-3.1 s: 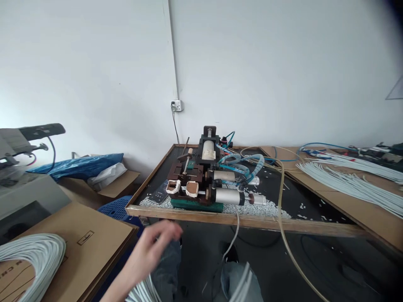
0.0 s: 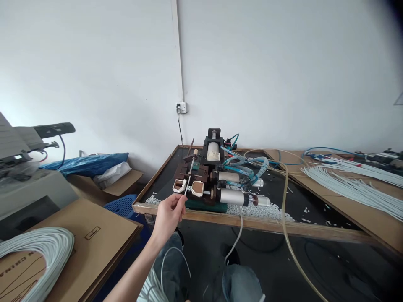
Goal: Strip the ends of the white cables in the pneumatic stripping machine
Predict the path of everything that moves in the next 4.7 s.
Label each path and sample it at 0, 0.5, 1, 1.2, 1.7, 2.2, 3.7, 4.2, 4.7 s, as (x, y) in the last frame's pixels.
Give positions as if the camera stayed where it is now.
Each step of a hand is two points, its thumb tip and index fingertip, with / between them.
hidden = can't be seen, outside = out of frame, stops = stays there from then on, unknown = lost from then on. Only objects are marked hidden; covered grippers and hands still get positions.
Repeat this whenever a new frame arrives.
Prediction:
bundle of white cables: (151, 289) (151, 289) (151, 289) (151, 289) (151, 289) (151, 289) (151, 289) (148, 283) outside
single white cable: (186, 190) (184, 188) (185, 205) (207, 230) hidden hidden hidden hidden hidden
single white cable: hidden hidden outside outside (183, 208) (181, 198) hidden hidden hidden
left hand: (186, 195)/(186, 204) (186, 194)/(187, 203) (180, 222)/(185, 216) (188, 259)/(197, 245) (175, 225)/(178, 234) (180, 209)/(181, 212) (168, 196)/(166, 186) outside outside

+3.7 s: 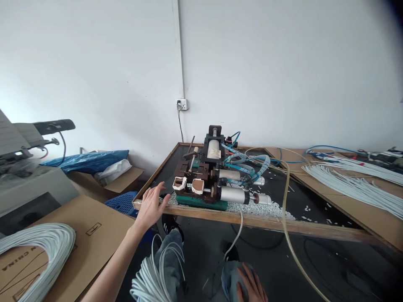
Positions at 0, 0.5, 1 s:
bundle of white cables: (151, 284) (148, 278) outside
left hand: (168, 194)/(166, 183) outside/(189, 297) outside
right hand: (238, 279)/(235, 266) (231, 284)/(228, 273) outside

